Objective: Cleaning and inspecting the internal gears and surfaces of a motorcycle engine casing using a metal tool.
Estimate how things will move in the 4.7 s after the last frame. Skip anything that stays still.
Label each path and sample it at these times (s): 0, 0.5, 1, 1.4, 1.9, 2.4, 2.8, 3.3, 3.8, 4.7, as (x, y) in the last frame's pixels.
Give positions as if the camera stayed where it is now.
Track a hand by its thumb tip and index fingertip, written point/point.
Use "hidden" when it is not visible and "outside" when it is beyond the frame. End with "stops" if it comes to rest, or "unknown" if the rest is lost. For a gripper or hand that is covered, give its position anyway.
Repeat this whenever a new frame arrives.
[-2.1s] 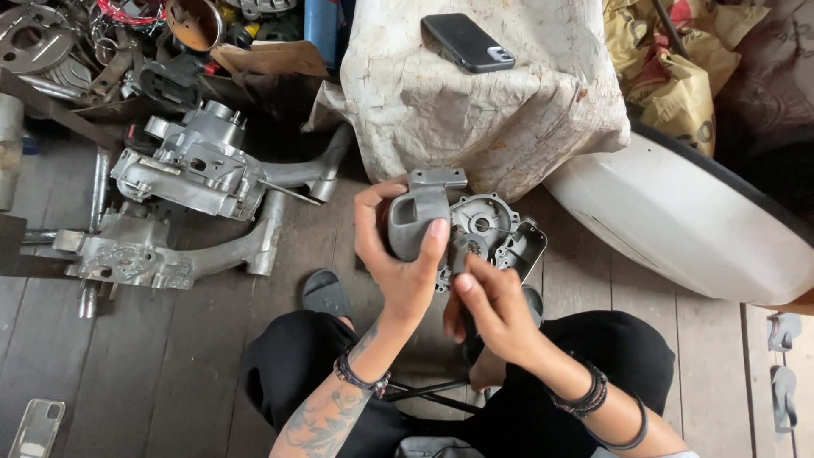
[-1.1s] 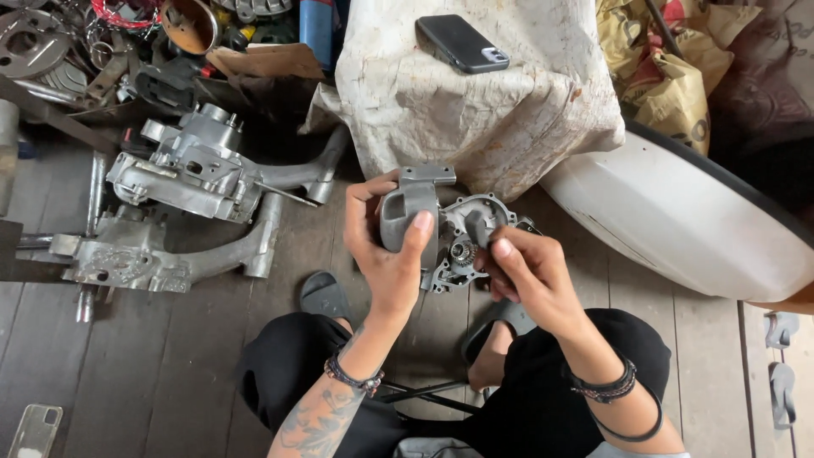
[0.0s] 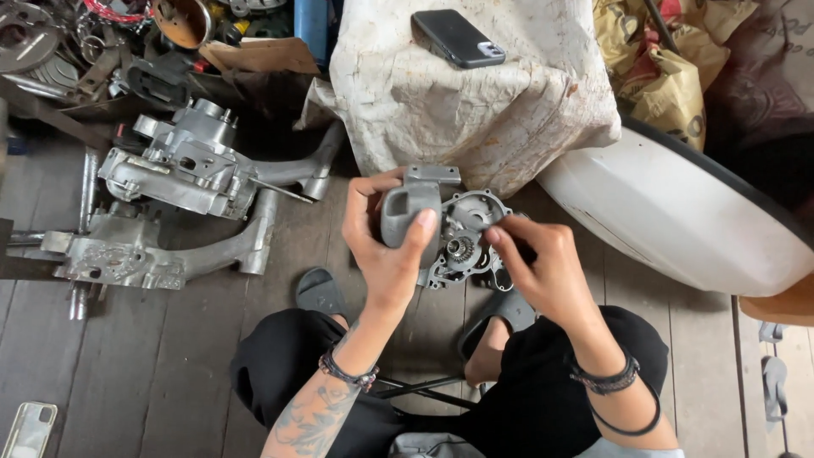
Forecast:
grey rounded metal housing cover: (413, 212) (412, 211) (425, 224) (417, 221) (421, 225) (410, 219) (415, 221) (415, 225) (434, 229) (460, 238)
dark grey metal lever tool: (509, 242) (494, 240) (518, 264) (503, 293) (512, 294) (461, 331) (466, 325) (447, 316) (432, 325) (524, 281)
left hand: (432, 209)/(399, 193) (429, 207)/(401, 190) (452, 209)/(431, 189) (431, 195)/(420, 186) (443, 203)/(427, 188) (423, 194)/(416, 185) (427, 197)/(419, 186) (428, 200)/(420, 192) (433, 195)/(438, 181) (479, 224)/(476, 202)
right hand: (490, 227)/(495, 255) (493, 237)/(495, 272) (467, 266)/(471, 227) (469, 269)/(463, 256) (478, 277)/(484, 228) (444, 309)/(430, 302) (459, 310)/(447, 307) (450, 305)/(455, 239) (427, 327)/(455, 238) (478, 272)/(479, 264)

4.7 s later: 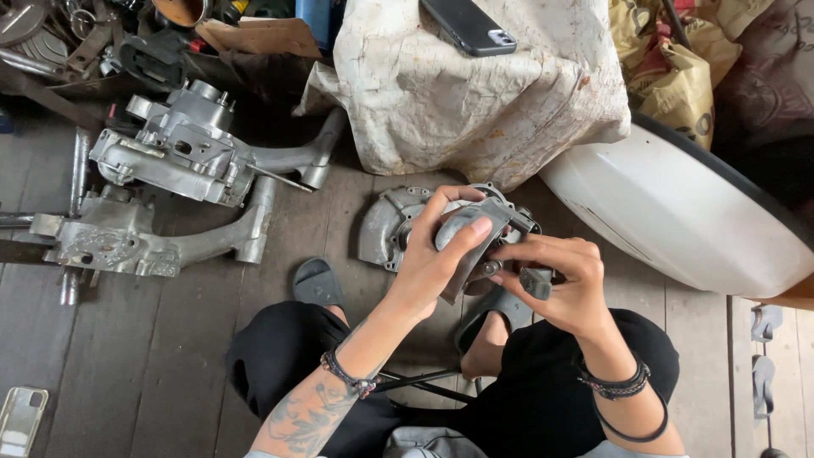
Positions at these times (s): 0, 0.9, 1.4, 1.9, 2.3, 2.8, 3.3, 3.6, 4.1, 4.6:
grey rounded metal housing cover: (471, 234) (440, 223) (389, 202) (400, 207) (438, 218) (436, 213) (436, 220) (438, 221) (459, 238) (457, 245)
dark grey metal lever tool: (535, 280) (522, 283) (454, 260) (463, 258) (475, 267) (518, 226) (499, 252) (500, 250) (533, 216) (535, 219)
left hand: (491, 220)/(487, 197) (455, 202)/(444, 179) (399, 197)/(370, 164) (412, 203)/(380, 169) (460, 223)/(411, 179) (460, 205)/(432, 165) (458, 215)/(428, 178) (463, 213)/(438, 179) (473, 238)/(471, 186) (476, 233)/(469, 164)
right hand: (487, 269)/(488, 261) (477, 281)/(487, 227) (461, 264)/(446, 278) (467, 262)/(453, 270) (482, 259)/(465, 283) (475, 248)/(486, 211) (449, 256)/(459, 226) (450, 258)/(463, 227) (486, 249)/(497, 193) (486, 249)/(497, 201)

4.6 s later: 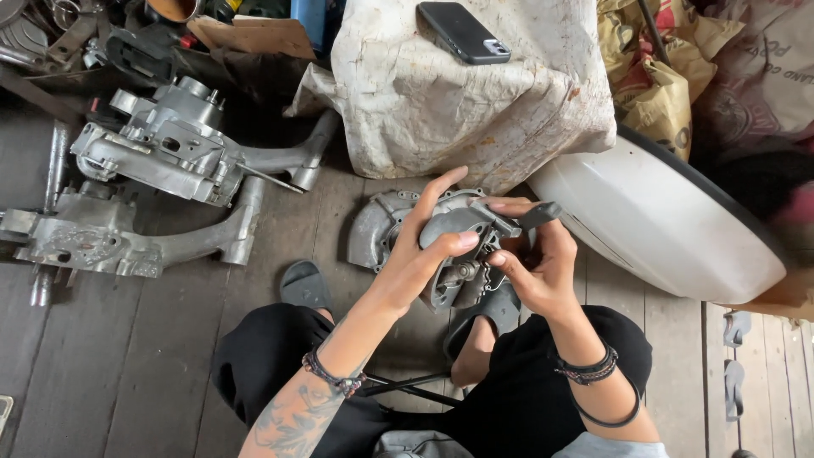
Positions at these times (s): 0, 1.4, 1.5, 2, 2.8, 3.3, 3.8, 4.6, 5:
grey rounded metal housing cover: (458, 246) (459, 245) (453, 237) (420, 204) (441, 215) (421, 206) stops
dark grey metal lever tool: (533, 221) (479, 190) (444, 191) (491, 248) (479, 251) (475, 245) (469, 246) (463, 259) (470, 255)
left hand: (479, 233)/(471, 166) (470, 233)/(470, 182) (481, 242)/(469, 171) (454, 206)/(397, 155) (469, 228)/(408, 172) (441, 212)/(389, 165) (444, 208)/(397, 164) (439, 203)/(397, 162) (442, 204)/(403, 165)
right hand: (486, 250)/(495, 204) (487, 242)/(473, 191) (483, 241)/(460, 229) (492, 246)/(467, 273) (481, 248)/(471, 295) (479, 243)/(472, 285) (474, 247)/(468, 288) (463, 252)/(463, 297) (471, 247)/(466, 291)

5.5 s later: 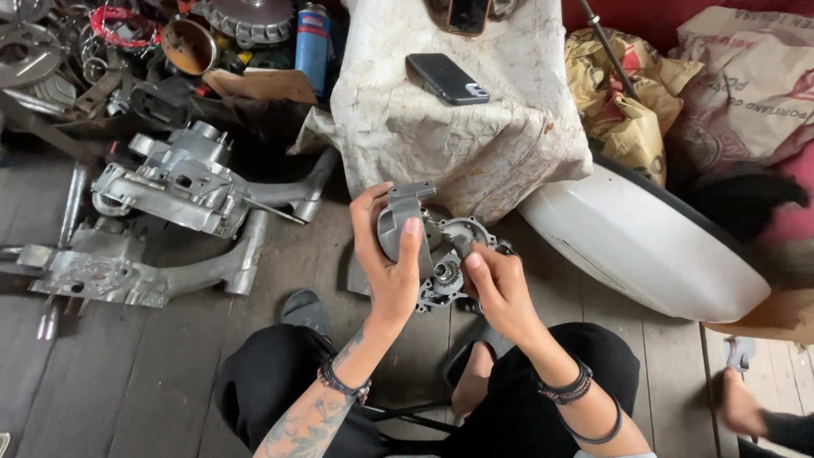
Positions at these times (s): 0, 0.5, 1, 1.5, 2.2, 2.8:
grey rounded metal housing cover: (404, 230) (401, 237) (400, 237) (403, 236) (431, 267) (414, 260)
dark grey metal lever tool: (468, 253) (480, 237) (470, 263) (480, 262) (501, 267) (505, 255)
left hand: (411, 217)/(391, 189) (399, 217)/(399, 194) (396, 214)/(401, 191) (417, 233)/(404, 195) (442, 293)/(429, 231) (424, 275)/(404, 216)
right hand: (470, 250)/(471, 294) (476, 233)/(473, 262) (469, 265)/(472, 284) (478, 257)/(478, 281) (474, 264)/(490, 269) (477, 251)/(488, 260)

